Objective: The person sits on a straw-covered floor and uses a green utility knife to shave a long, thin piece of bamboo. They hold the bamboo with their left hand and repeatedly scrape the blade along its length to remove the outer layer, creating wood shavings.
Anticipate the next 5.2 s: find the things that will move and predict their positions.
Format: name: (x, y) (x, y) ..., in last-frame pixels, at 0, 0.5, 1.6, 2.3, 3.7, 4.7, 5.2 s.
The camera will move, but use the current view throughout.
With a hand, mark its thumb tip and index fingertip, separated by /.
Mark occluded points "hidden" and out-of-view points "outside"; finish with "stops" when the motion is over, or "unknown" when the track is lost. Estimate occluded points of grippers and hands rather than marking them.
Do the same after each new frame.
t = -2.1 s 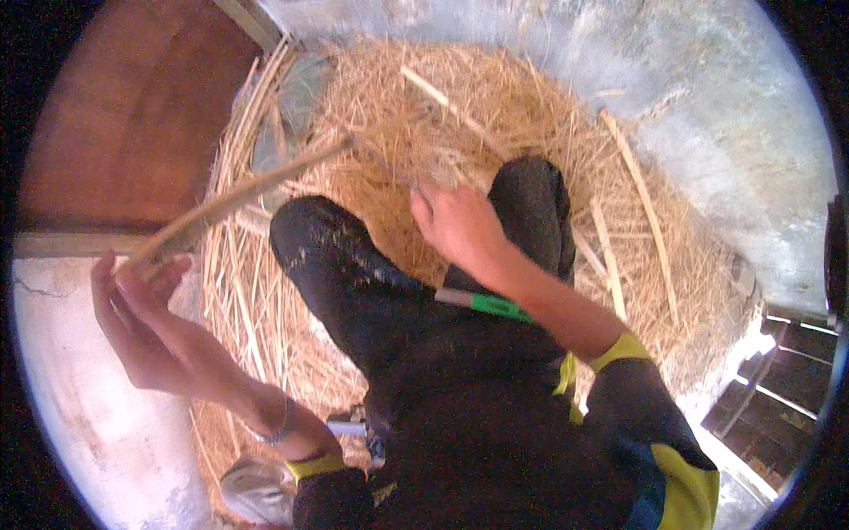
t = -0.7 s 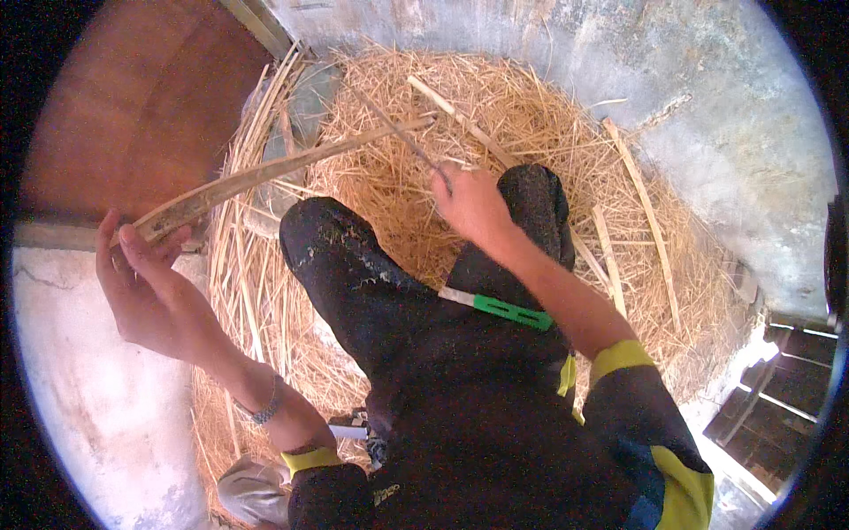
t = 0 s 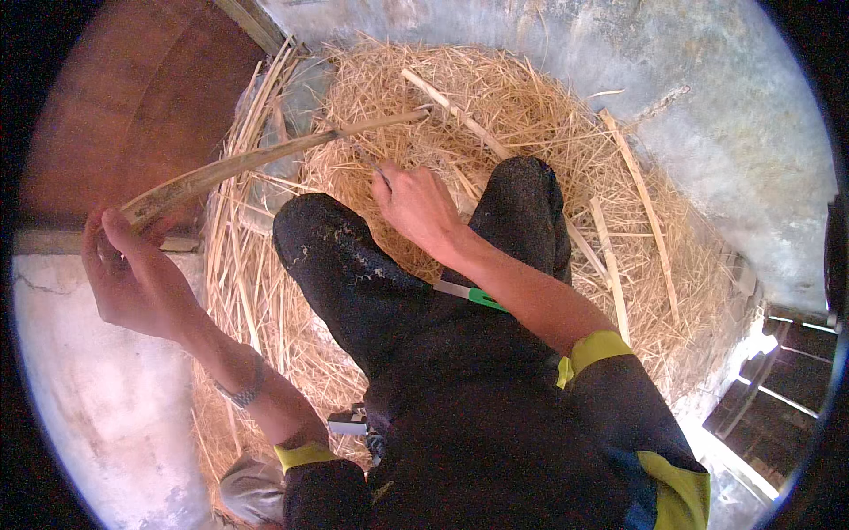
long bamboo strip: (265, 156) (260, 161) (274, 176) (313, 235) (330, 242) (319, 221) (303, 226)
dark-bladed knife with wooden handle: (382, 175) (408, 173) stops
green utility knife: (484, 298) (484, 298) (490, 292) (376, 224) (335, 297) (391, 206) (328, 260)
left hand: (109, 211)/(108, 206) (109, 216)/(108, 212) (128, 264)/(108, 243) (233, 348)/(211, 335) (296, 355)/(228, 363) (233, 336)/(184, 345) (204, 327)/(179, 347)
right hand: (379, 181)/(391, 179) (407, 180)/(415, 174) (508, 308)/(508, 287) (385, 273)/(397, 255) (387, 304)/(405, 284) (396, 231)/(410, 219) (353, 280)/(363, 259)

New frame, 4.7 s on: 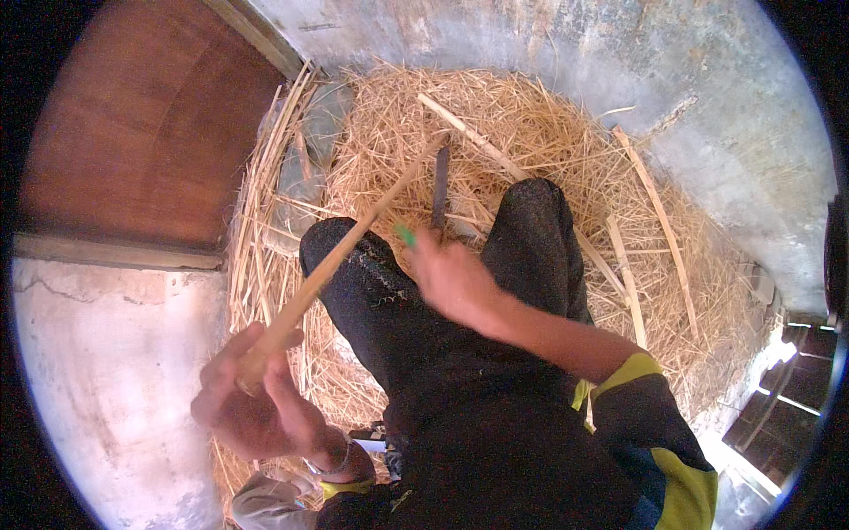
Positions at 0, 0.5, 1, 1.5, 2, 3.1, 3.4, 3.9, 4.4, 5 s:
long bamboo strip: (340, 252) (325, 256) (332, 259) (333, 266) (348, 271) (320, 257) (316, 257) (320, 255) (324, 265) (323, 264)
green utility knife: (406, 237) (354, 291) (390, 249) (371, 274) (395, 296) (366, 252) (351, 278) (396, 241) (353, 286) (389, 275)
left hand: (261, 354)/(215, 360) (233, 345)/(209, 362) (245, 342)/(220, 367) (268, 353)/(221, 370) (327, 376)/(257, 385) (256, 356)/(214, 363) (233, 340)/(205, 359) (228, 330)/(208, 351) (255, 345)/(215, 362) (265, 357)/(220, 364)
right hand: (414, 258)/(426, 246) (372, 304)/(382, 284) (397, 271)/(412, 260) (385, 302)/(398, 285) (407, 325)/(426, 308) (379, 275)/(388, 257) (363, 305)/(379, 287) (394, 255)/(411, 242) (367, 311)/(386, 292) (396, 294)/(412, 276)

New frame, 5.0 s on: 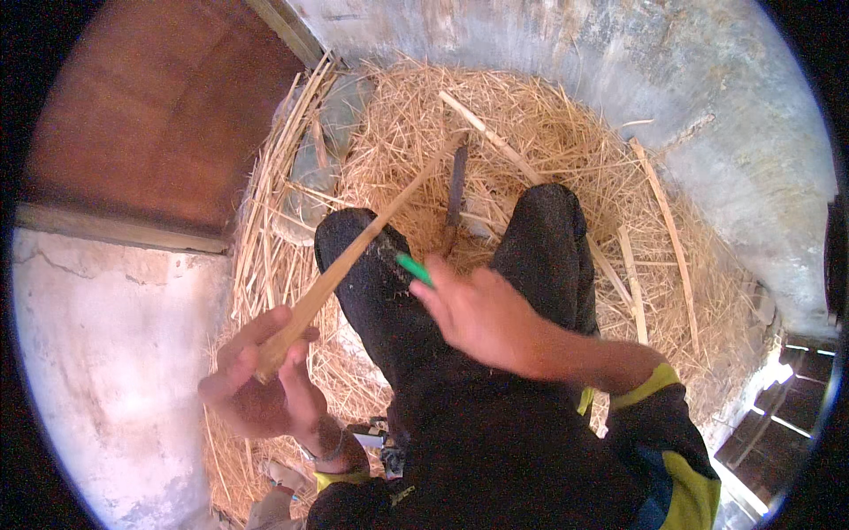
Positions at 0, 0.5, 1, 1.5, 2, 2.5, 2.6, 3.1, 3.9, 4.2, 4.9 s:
long bamboo strip: (354, 250) (358, 248) (362, 252) (353, 249) (346, 251) (347, 256) (344, 252) (321, 269) (350, 257) (350, 254) (338, 250)
green utility knife: (413, 268) (431, 242) (408, 261) (418, 266) (389, 269) (385, 284) (373, 275) (356, 277) (376, 281) (377, 278) (365, 275)
left hand: (285, 344)/(235, 350) (299, 339)/(243, 344) (317, 349)/(248, 357) (296, 331)/(259, 322) (289, 331)/(259, 320) (293, 336)/(263, 326) (286, 333)/(257, 323) (269, 328)/(242, 316) (270, 319)/(250, 326) (261, 311)/(247, 326) (250, 302)/(237, 320)
right hand: (419, 287)/(436, 270) (424, 259)/(441, 246) (418, 275)/(434, 266) (435, 259)/(431, 302) (399, 289)/(401, 281) (393, 309)/(414, 295) (388, 303)/(411, 291) (386, 295)/(396, 285) (393, 311)/(409, 297) (398, 299)/(414, 287) (392, 317)/(406, 300)

